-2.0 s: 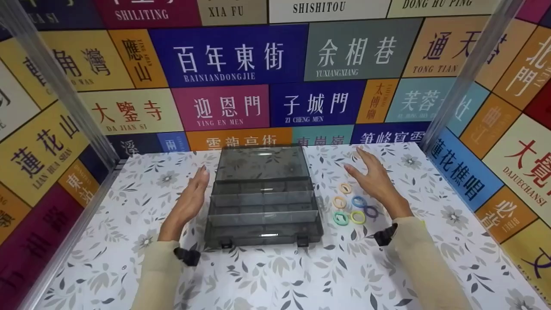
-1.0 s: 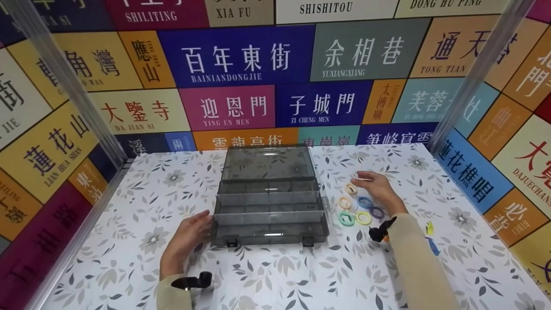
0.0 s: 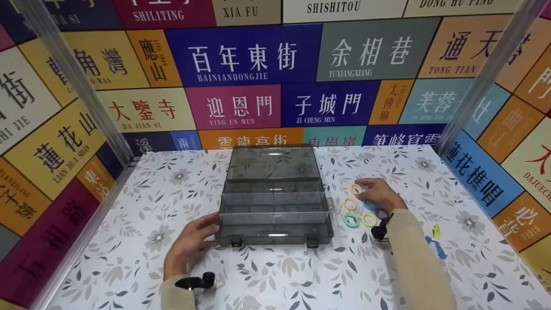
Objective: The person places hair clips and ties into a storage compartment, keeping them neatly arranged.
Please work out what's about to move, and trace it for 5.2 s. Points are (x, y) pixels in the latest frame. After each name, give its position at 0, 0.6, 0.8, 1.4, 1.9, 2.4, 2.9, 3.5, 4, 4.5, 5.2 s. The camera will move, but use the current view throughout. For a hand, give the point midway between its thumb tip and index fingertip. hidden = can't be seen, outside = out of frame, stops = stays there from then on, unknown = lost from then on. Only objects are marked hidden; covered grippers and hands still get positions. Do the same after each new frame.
peach hair tie: (357, 189) (355, 188) (355, 187) (353, 174) (337, 163) (308, 157) (282, 159) (259, 170) (241, 180) (236, 182) (236, 185)
right hand: (362, 186) (359, 186) (359, 185) (356, 172) (339, 162) (313, 156) (288, 159) (264, 168) (247, 178) (241, 182) (242, 183)

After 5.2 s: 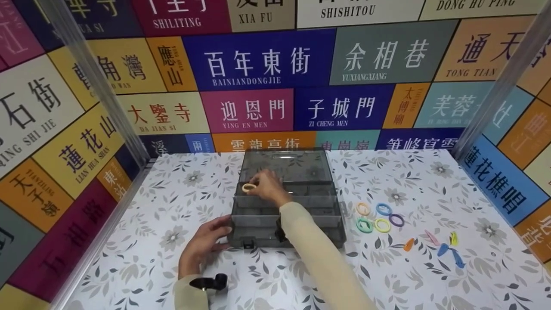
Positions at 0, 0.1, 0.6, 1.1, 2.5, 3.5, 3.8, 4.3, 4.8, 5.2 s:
blue hair tie: (384, 210) (384, 210) (384, 210) (384, 210) (384, 210) (384, 210) (384, 208) (383, 206) (375, 193) (353, 182)
right hand: (255, 186) (254, 186) (255, 182) (267, 175) (371, 178) (389, 201) (387, 205) (387, 204) (379, 190) (356, 179)

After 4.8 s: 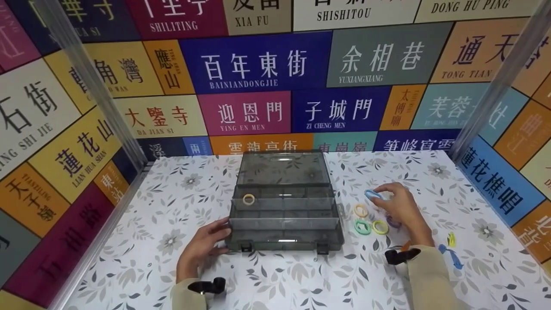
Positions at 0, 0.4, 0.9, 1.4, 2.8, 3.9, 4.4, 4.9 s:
blue hair tie: (373, 195) (350, 183) (315, 169) (283, 170) (262, 200) stops
right hand: (377, 192) (354, 181) (319, 167) (287, 168) (264, 190) (309, 180) (348, 185) (365, 197)

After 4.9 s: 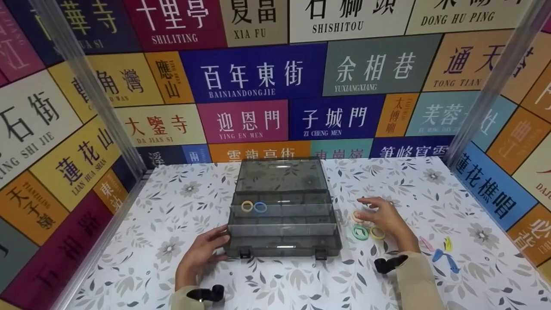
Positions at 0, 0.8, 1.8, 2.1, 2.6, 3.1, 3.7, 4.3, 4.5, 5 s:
peach hair tie: (358, 216) (359, 216) (345, 199) (326, 195) (295, 187) (279, 189) (278, 197) (275, 202) (275, 207) (275, 207)
right hand: (361, 203) (361, 212) (348, 196) (329, 192) (298, 185) (282, 187) (281, 194) (278, 198) (278, 196) (288, 189)

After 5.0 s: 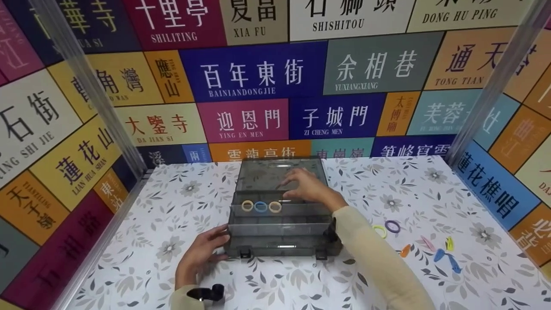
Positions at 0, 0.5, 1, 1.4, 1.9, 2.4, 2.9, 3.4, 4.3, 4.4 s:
mint green hair tie: (361, 232) (361, 232) (361, 232) (361, 232) (361, 232) (361, 231) (358, 226) (350, 205) (304, 189) (300, 189)
right hand: (288, 188) (320, 196) (345, 208) (360, 218) (364, 229) (364, 229) (363, 224) (353, 203) (309, 188) (305, 188)

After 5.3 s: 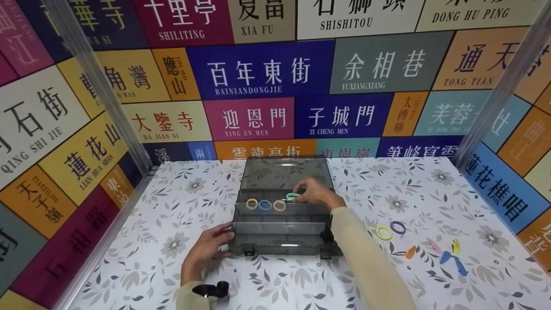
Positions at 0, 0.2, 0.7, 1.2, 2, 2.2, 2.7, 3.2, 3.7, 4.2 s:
purple hair tie: (398, 227) (398, 227) (398, 227) (398, 227) (398, 227) (398, 227) (398, 227) (398, 227) (398, 224) (390, 213)
right hand: (299, 194) (299, 195) (300, 192) (336, 184) (393, 205) (396, 211) (398, 222) (399, 223) (399, 223) (391, 209)

